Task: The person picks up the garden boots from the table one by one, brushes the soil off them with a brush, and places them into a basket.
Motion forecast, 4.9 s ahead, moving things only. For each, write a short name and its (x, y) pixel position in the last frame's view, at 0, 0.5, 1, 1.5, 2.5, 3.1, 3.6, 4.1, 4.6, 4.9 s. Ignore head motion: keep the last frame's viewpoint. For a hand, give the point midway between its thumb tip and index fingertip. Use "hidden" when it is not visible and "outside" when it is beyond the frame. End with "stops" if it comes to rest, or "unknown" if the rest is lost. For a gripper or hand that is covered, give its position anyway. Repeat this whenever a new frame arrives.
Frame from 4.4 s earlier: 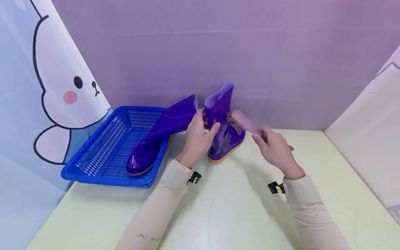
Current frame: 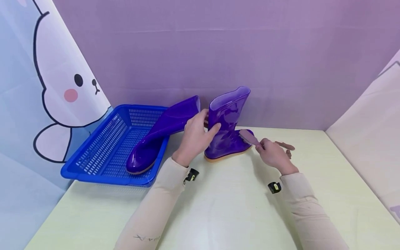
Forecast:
pink brush: (252, 140) (261, 137) (252, 140) (260, 137) (253, 136) (254, 135) (260, 134) (251, 138) (265, 139) (263, 135)
right hand: (257, 147) (265, 144) (258, 147) (265, 145) (259, 143) (259, 140) (265, 140) (258, 144) (269, 145) (268, 142)

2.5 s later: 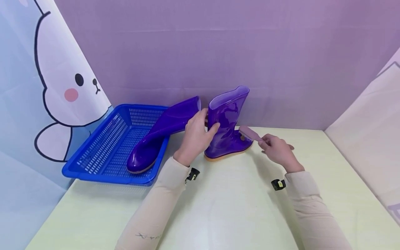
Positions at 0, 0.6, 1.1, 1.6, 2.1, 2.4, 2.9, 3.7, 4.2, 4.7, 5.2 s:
pink brush: (253, 135) (254, 135) (260, 134) (251, 138) (265, 138) (263, 135) (253, 139) (257, 137) (259, 138) (264, 139) (273, 136)
right hand: (259, 142) (259, 140) (265, 139) (258, 144) (269, 144) (268, 142) (260, 146) (263, 145) (264, 147) (270, 146) (278, 144)

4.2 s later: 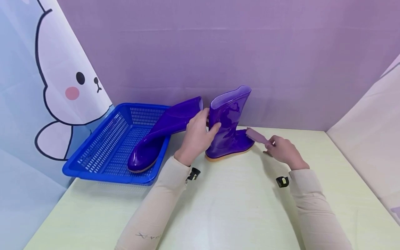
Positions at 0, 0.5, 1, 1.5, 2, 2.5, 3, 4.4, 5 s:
purple rubber boot: (226, 126) (227, 125) (227, 127) (226, 127) (226, 130) (232, 137) (237, 140) (236, 145) (232, 142)
pink brush: (261, 138) (266, 139) (275, 137) stops
left hand: (216, 119) (217, 119) (216, 119) (216, 122) (211, 119) (213, 119) (218, 114) (258, 131) (256, 138)
right hand: (266, 147) (272, 146) (280, 144) (282, 143) (282, 142) (277, 142) stops

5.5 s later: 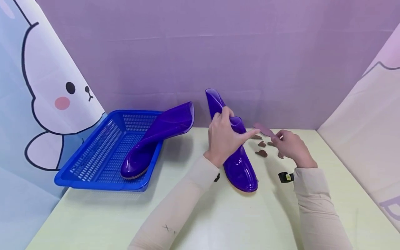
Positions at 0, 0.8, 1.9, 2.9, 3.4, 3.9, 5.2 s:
purple rubber boot: (233, 144) (227, 136) (221, 135) (221, 134) (222, 134) (225, 136) (226, 136)
pink brush: (267, 132) (270, 130) (252, 140) (254, 160) (254, 141) (249, 125) (250, 120)
left hand: (245, 125) (227, 133) (219, 128) (215, 125) (217, 126) (221, 124) (221, 122)
right hand: (272, 139) (275, 137) (261, 148) (266, 162) (264, 147) (257, 135) (257, 132)

